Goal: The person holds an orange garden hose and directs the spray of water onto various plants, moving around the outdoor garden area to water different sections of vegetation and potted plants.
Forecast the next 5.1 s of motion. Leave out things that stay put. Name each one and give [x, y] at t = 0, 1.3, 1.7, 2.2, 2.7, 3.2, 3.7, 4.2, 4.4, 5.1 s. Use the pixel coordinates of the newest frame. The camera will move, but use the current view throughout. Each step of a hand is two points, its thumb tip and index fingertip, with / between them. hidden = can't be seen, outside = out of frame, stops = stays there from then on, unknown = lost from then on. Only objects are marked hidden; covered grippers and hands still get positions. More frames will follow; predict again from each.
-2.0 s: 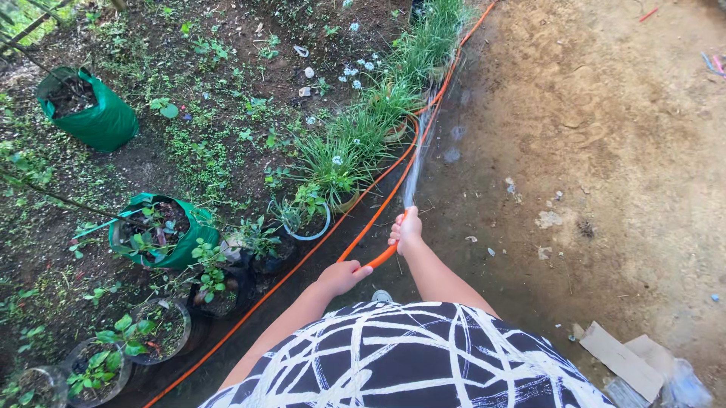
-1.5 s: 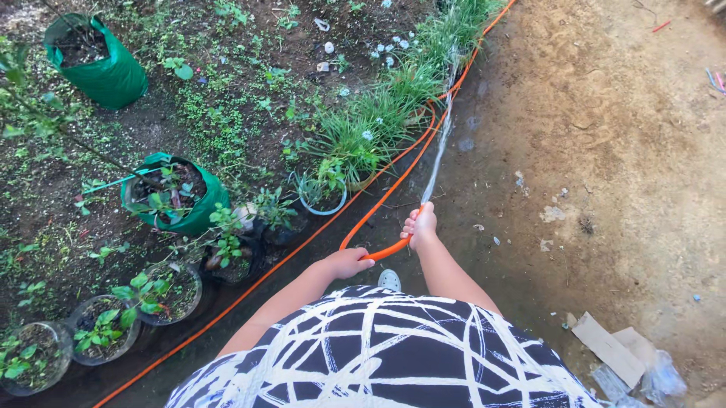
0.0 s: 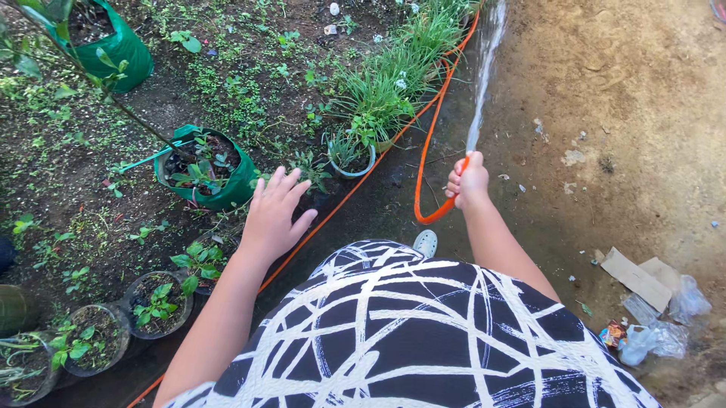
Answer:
orange garden hose: [432, 219] [445, 231] [438, 242] [443, 245] [450, 264] [466, 270] [467, 218] [438, 228] [442, 226] [357, 227]
left hand: [314, 213]/[307, 181] [296, 240]/[278, 207] [305, 243]/[290, 212] [301, 249]/[286, 222] [303, 257]/[292, 231] [321, 258]/[311, 232] [334, 319]/[318, 298] outside/[303, 405] outside/[297, 392] [208, 372]/[187, 355]
right hand: [470, 151]/[462, 171] [495, 174]/[483, 193] [468, 183]/[462, 201] [463, 185]/[460, 202] [447, 210]/[447, 225] [459, 227]/[458, 245] [443, 240]/[451, 248] [407, 243]/[415, 259] [407, 238]/[414, 255] [295, 241]/[310, 248]

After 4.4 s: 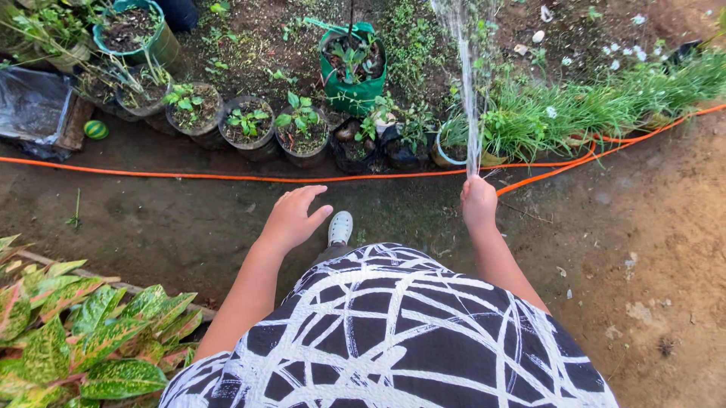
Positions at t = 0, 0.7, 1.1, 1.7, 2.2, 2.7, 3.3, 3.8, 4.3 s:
orange garden hose: [509, 188] [450, 134] [398, 85] [421, 94] [404, 115] [462, 148] [515, 182] [559, 197] [559, 199]
left hand: [329, 210]/[323, 189] [287, 126]/[283, 109] [254, 71]/[238, 45] [269, 80]/[266, 74] [277, 97]/[277, 95] [378, 65]/[375, 52] [480, 81]/[490, 40] [486, 96]/[490, 61] [516, 96]/[527, 60]
right hand: [475, 177]/[468, 195] [399, 110]/[402, 128] [329, 63]/[336, 76] [355, 60]/[358, 79] [394, 65]/[393, 81] [484, 92]/[476, 111] [574, 132]/[558, 147] [624, 146]/[608, 158] [621, 150]/[606, 162]

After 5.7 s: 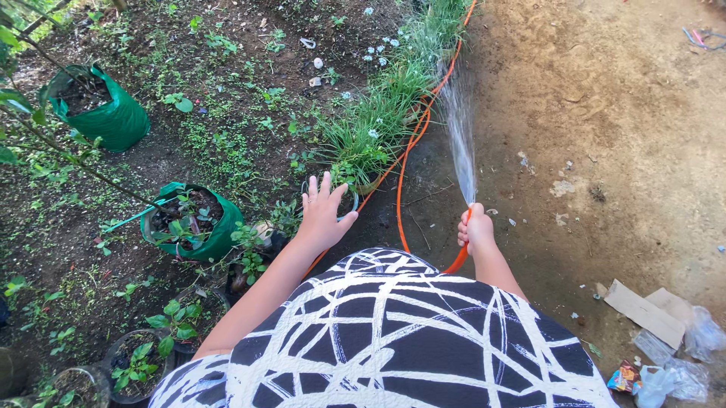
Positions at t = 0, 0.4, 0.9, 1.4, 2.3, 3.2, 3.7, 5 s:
orange garden hose: [457, 263] [451, 259] [421, 245] [380, 245] [400, 257] [397, 254] [401, 255] [397, 250]
left hand: [355, 216]/[345, 185] [353, 217]/[343, 187] [313, 231]/[295, 205] [278, 257]/[255, 237] [293, 256]/[281, 238] [284, 267]/[271, 251] [289, 265]/[276, 249] [292, 271]/[279, 255]
right hand: [472, 205]/[467, 221] [466, 197]/[461, 214] [421, 177]/[420, 195] [366, 177]/[369, 195] [377, 196]/[383, 213] [368, 200]/[376, 216] [373, 201]/[380, 217] [392, 213]/[399, 230]

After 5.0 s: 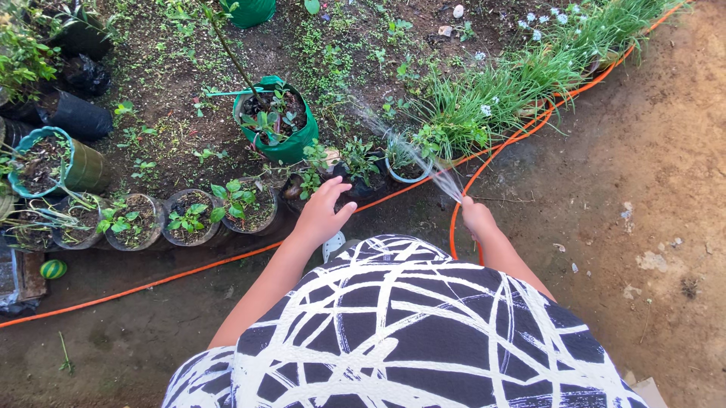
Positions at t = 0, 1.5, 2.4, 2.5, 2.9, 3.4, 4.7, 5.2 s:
orange garden hose: [453, 236] [449, 237] [466, 253] [471, 256] [484, 269] [484, 278] [393, 273] [385, 256]
left hand: [353, 207]/[348, 186] [359, 202]/[356, 181] [364, 201]/[361, 181] [366, 200]/[363, 180] [389, 192]/[389, 171] [406, 174]/[411, 154] [333, 147]/[346, 131] [311, 141]/[322, 123]
right hand: [466, 198]/[465, 219] [478, 207]/[472, 227] [504, 194]/[495, 209] [512, 197]/[503, 211] [536, 216]/[524, 227] [543, 232]/[527, 242] [456, 249]/[437, 256] [446, 229]/[428, 237]

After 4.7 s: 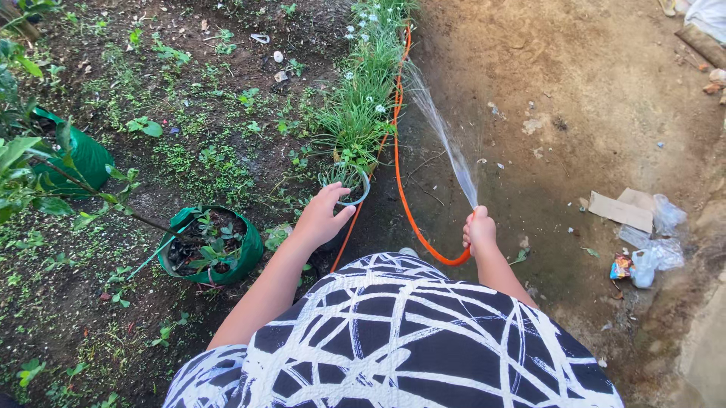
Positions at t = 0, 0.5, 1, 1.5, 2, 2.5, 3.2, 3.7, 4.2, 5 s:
orange garden hose: [453, 262] [436, 257] [439, 240] [444, 232] [428, 234] [422, 245] [398, 240] [396, 231] [394, 206] [405, 192]
left hand: [352, 209]/[347, 191] [330, 219]/[323, 200] [317, 227]/[306, 208] [323, 228]/[310, 209] [317, 224]/[302, 203] [313, 235]/[300, 214] [295, 248]/[281, 229] [294, 240]/[280, 222] [299, 219]/[280, 203] [312, 218]/[294, 205]
right hand: [478, 207]/[471, 223] [458, 201]/[453, 216] [450, 176]/[448, 191] [454, 166]/[453, 182] [442, 165]/[441, 183] [428, 179]/[428, 198] [391, 176]/[394, 194] [389, 164]/[393, 182] [396, 128]/[397, 146] [405, 108]/[406, 127]

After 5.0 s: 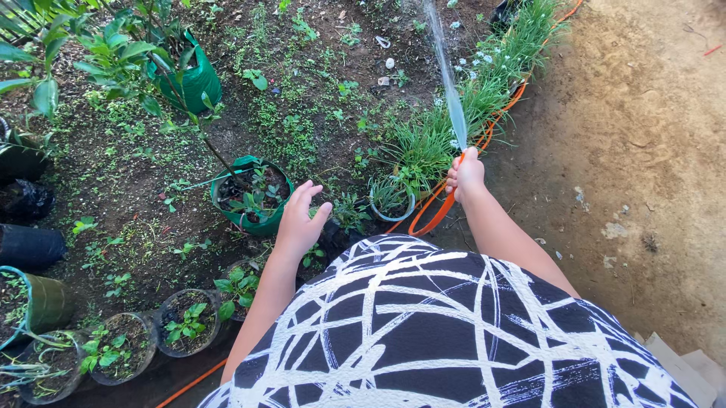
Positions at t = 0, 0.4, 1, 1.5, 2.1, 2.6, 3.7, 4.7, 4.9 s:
orange garden hose: [430, 227] [437, 229] [443, 228] [442, 229] [441, 230] [441, 233] [438, 236] [445, 238] [446, 239]
left hand: [328, 206]/[319, 187] [332, 209]/[322, 189] [342, 210]/[333, 191] [344, 211]/[334, 191] [341, 213]/[331, 193] [342, 215]/[332, 195] [338, 220]/[328, 200] [353, 216]/[345, 195] [354, 215]/[347, 195]
right hand: [467, 149]/[459, 167] [474, 150]/[466, 167] [479, 149]/[471, 167] [477, 150]/[470, 167] [478, 151]/[469, 169] [478, 156]/[470, 174] [471, 160]/[463, 177] [485, 166]/[477, 183] [485, 167]/[477, 184]

